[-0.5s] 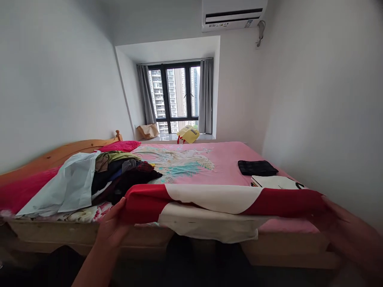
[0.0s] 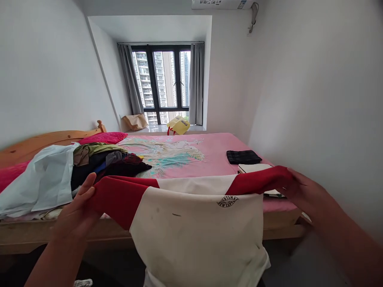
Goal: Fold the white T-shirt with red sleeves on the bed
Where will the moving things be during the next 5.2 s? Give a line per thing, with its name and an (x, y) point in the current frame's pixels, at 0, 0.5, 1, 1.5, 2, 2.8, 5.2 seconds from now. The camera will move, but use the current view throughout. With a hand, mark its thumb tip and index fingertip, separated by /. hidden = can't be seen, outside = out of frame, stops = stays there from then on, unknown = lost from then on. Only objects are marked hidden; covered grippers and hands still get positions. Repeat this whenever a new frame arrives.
white T-shirt with red sleeves: (199, 227) (194, 213) (195, 212) (196, 218) (200, 226) (197, 225) hidden
left hand: (98, 190)/(96, 175) (156, 202)/(154, 201) (171, 237)/(175, 228) (160, 249)/(158, 255) (162, 275)/(165, 270) (164, 270)/(173, 266) unknown
right hand: (285, 170)/(279, 169) (240, 196)/(238, 195) (232, 235)/(226, 234) (246, 240)/(246, 240) (246, 247)/(243, 244) (243, 253)/(236, 248) unknown

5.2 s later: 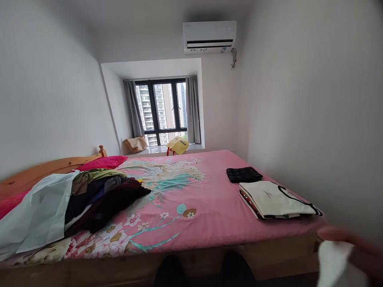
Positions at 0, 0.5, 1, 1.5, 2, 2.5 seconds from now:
white T-shirt with red sleeves: hidden (192, 173) (186, 210) (186, 210) (187, 211) (190, 221)

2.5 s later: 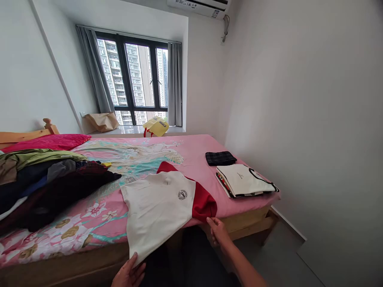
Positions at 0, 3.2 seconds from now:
white T-shirt with red sleeves: (163, 206) (166, 218)
left hand: (138, 254)/(136, 254) (144, 285)/(137, 286)
right hand: (207, 217)/(208, 220) (227, 225)/(229, 225)

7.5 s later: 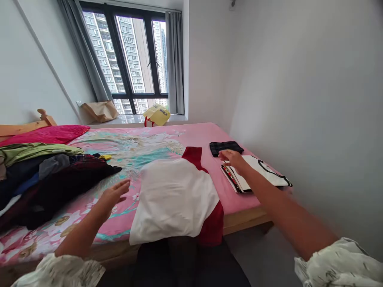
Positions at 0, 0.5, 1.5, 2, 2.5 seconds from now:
white T-shirt with red sleeves: (177, 198) (178, 201) (176, 213) (177, 203) (178, 148)
left hand: (132, 183)/(132, 181) (140, 233)/(133, 238) unknown
right hand: (222, 152)/(220, 154) (216, 202)/(220, 207) (226, 214)/(224, 221) unknown

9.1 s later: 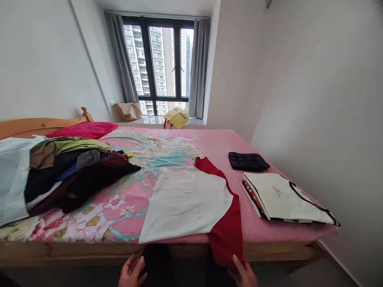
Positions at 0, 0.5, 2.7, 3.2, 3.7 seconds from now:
white T-shirt with red sleeves: (191, 203) (191, 205) (184, 193) (180, 194) (183, 193)
left hand: (142, 255)/(138, 253) (143, 240)/(142, 246) unknown
right hand: (235, 253)/(238, 253) (239, 246)/(240, 242) (162, 170)/(163, 170) (162, 162)/(163, 162) (162, 185)/(162, 179)

